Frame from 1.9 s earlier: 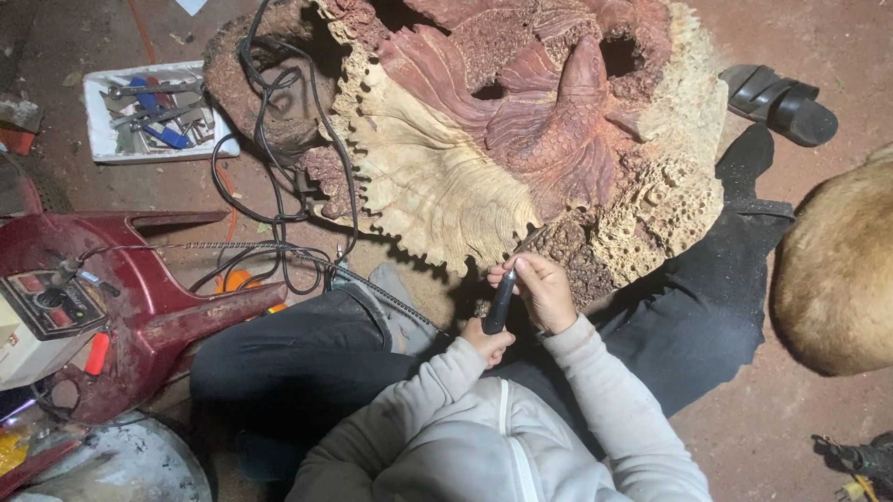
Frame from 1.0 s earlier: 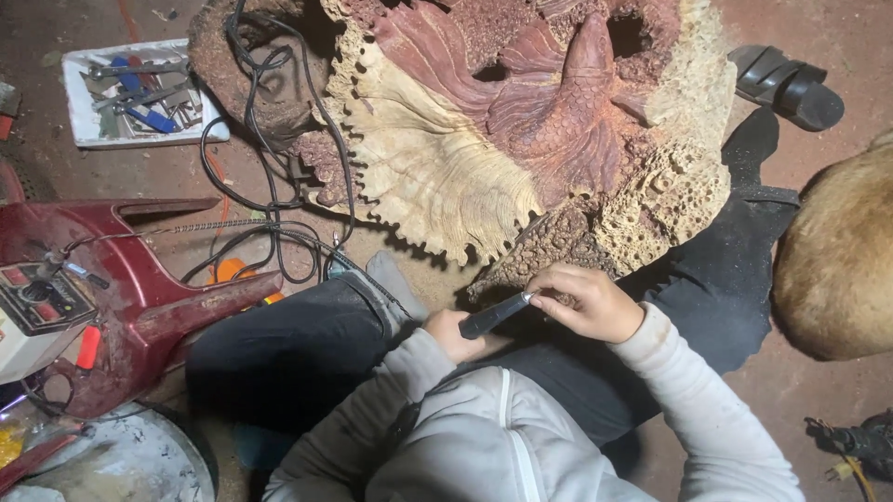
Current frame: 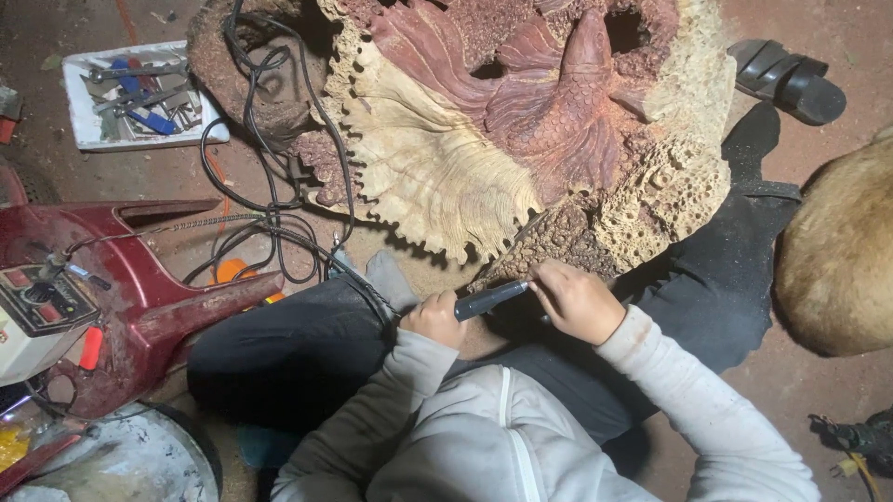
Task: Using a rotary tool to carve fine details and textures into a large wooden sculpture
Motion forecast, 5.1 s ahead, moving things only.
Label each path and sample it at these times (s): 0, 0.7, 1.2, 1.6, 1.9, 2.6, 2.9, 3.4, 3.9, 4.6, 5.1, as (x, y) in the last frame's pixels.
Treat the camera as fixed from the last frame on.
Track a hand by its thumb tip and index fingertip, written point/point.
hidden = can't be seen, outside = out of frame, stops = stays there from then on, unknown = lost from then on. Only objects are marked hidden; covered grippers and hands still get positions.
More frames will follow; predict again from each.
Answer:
black rotary carving handpiece: (490, 298) (516, 306) (517, 331) (541, 299) (507, 298) (512, 303) (507, 302) (510, 301) (486, 292) (492, 230) (503, 195)
left hand: (450, 308)/(449, 311) (521, 335)/(517, 314) (534, 362)/(521, 362) (416, 311)/(415, 289) (74, 308)/(73, 304) (62, 276)/(45, 287) (71, 299)/(43, 279) (60, 285)/(32, 280) (342, 256)/(342, 218) (499, 239)/(513, 224) (513, 193)/(526, 181)
right hand: (533, 287)/(535, 281) (487, 310)/(482, 316) (519, 327)/(516, 351) (551, 258)/(546, 286) (508, 253)/(494, 273) (508, 269)/(494, 281) (502, 269)/(490, 283) (504, 272)/(494, 284) (513, 242)/(479, 256) (517, 209)/(500, 220) (539, 170)/(516, 184)

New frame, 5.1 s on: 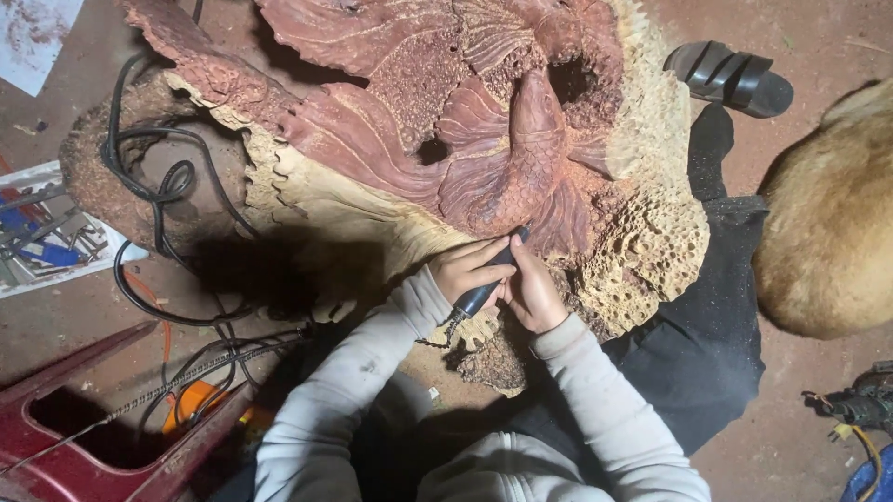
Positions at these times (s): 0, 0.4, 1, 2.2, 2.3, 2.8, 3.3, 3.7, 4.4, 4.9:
black rotary carving handpiece: (486, 279) (480, 268) (476, 270) (459, 305) (459, 302) (458, 304) (454, 308) (453, 314) (459, 326) (472, 357)
left hand: (498, 283)/(511, 270) (487, 274)/(505, 264) (485, 279)/(502, 268) (472, 315)/(483, 300) (475, 316)/(486, 295) (473, 301)/(490, 281) (467, 306)/(484, 285) (475, 315)/(492, 306) (482, 335)/(492, 317) (497, 354)/(499, 337)
right hand: (519, 238)/(495, 252) (510, 234)/(489, 243) (504, 236)/(482, 245) (483, 269)/(470, 282) (484, 265)/(471, 278) (483, 267)/(469, 280) (480, 276)/(461, 286) (477, 279)/(462, 290) (478, 285)/(462, 296) (485, 307)/(474, 308)

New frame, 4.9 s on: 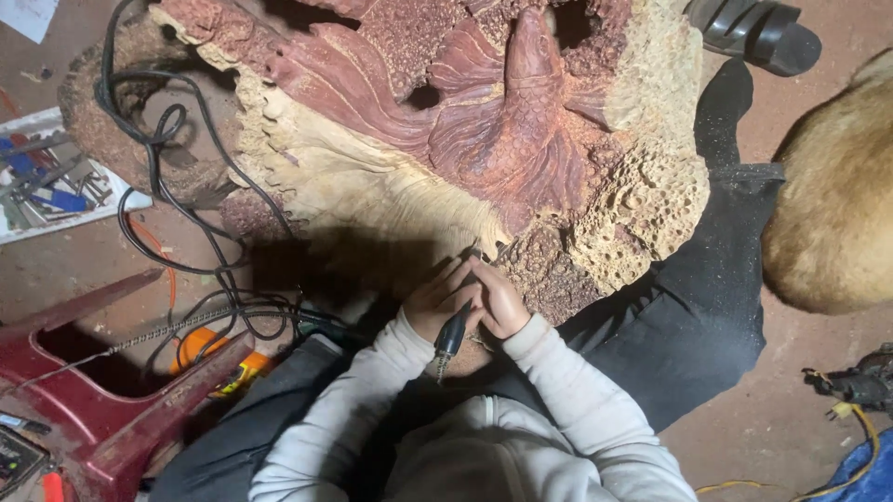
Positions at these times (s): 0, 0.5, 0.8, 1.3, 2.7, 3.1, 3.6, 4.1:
black rotary carving handpiece: (459, 307) (470, 298) (470, 299) (472, 301) (473, 315) (465, 324) (467, 314) (471, 318)
right hand: (477, 260)/(466, 261) (487, 245)/(475, 262) (486, 249)/(474, 264) (485, 249)/(476, 266) (484, 259)/(477, 278) (483, 269)/(474, 282) (486, 258)/(478, 272) (485, 258)/(478, 276)

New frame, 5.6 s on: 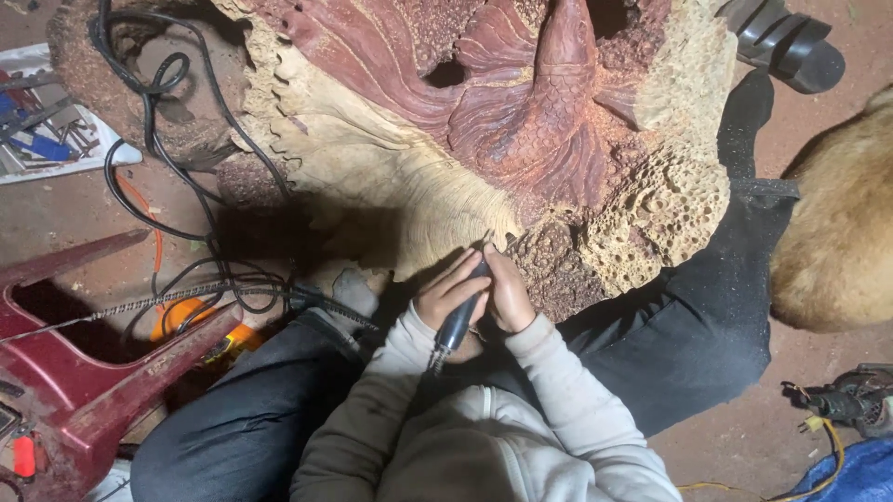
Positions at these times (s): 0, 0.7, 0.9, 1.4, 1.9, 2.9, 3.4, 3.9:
black rotary carving handpiece: (463, 305) (456, 278) (457, 279) (458, 283) (459, 294) (464, 301) (468, 306) (456, 281)
left hand: (486, 287)/(492, 280) (479, 265)/(484, 257) (481, 266)/(485, 258) (479, 270)/(483, 263) (480, 275)/(486, 269) (484, 285)/(489, 277) (486, 293)/(491, 283) (477, 267)/(484, 258)
right hand: (487, 243)/(475, 261) (484, 223)/(471, 248) (486, 223)/(476, 247) (491, 229)/(479, 249) (486, 234)/(478, 255) (487, 242)/(480, 264) (488, 246)/(480, 268) (478, 225)/(464, 252)

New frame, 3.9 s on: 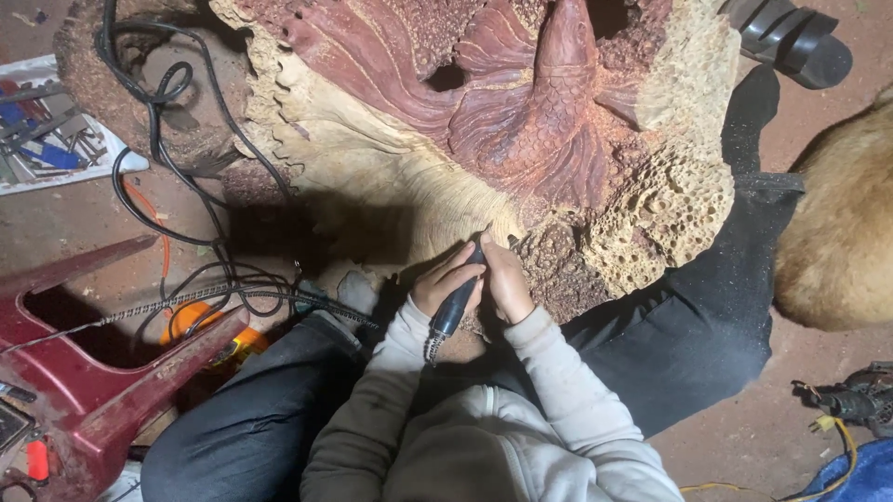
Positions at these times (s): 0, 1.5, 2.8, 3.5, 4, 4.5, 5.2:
black rotary carving handpiece: (459, 291) (576, 212) (574, 214) (555, 224) (544, 229) (537, 230) (533, 229)
left hand: (480, 277)/(487, 268) (580, 183)/(582, 176) (576, 186)/(579, 176) (561, 198)/(566, 189) (556, 207)/(558, 198) (549, 212)/(552, 201) (545, 209)/(551, 200)
right hand: (480, 235)/(467, 262) (578, 146)/(569, 167) (578, 152)/(567, 171) (562, 157)/(551, 173) (555, 164)/(543, 180) (548, 169)/(536, 184) (551, 170)/(537, 191)

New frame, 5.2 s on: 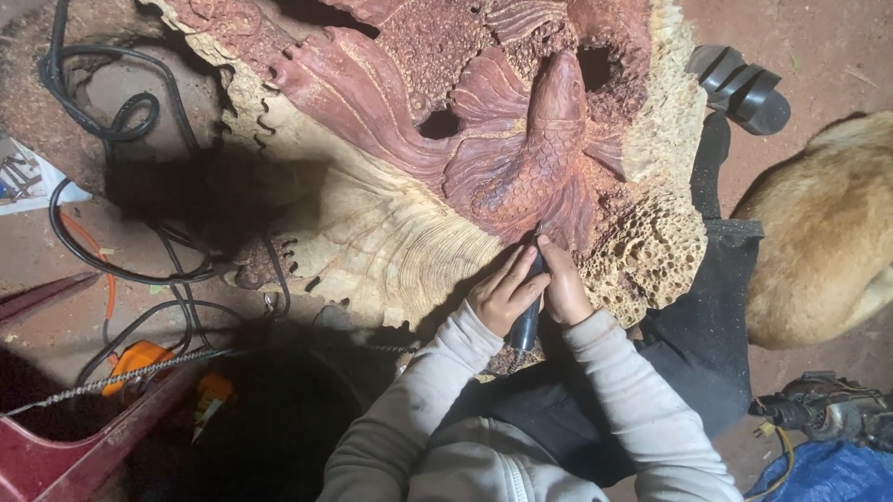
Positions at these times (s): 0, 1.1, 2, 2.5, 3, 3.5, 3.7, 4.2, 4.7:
black rotary carving handpiece: (529, 297) (520, 300) (512, 303) (506, 310) (504, 305) (500, 308) (496, 309) (496, 312) (495, 329)
left hand: (543, 282)/(549, 273) (532, 281)/(542, 275) (525, 284)/(533, 278) (523, 292)/(528, 285) (521, 288)/(529, 282) (515, 289)/(524, 284) (513, 290)/(522, 285) (510, 293)/(518, 287) (509, 311)/(515, 305)
right hand: (543, 237)/(529, 256) (533, 240)/(521, 262) (524, 240)/(512, 265) (519, 249)/(511, 274) (516, 245)/(504, 269) (514, 244)/(505, 274) (514, 243)/(507, 272) (511, 248)/(503, 276) (503, 268)/(496, 290)

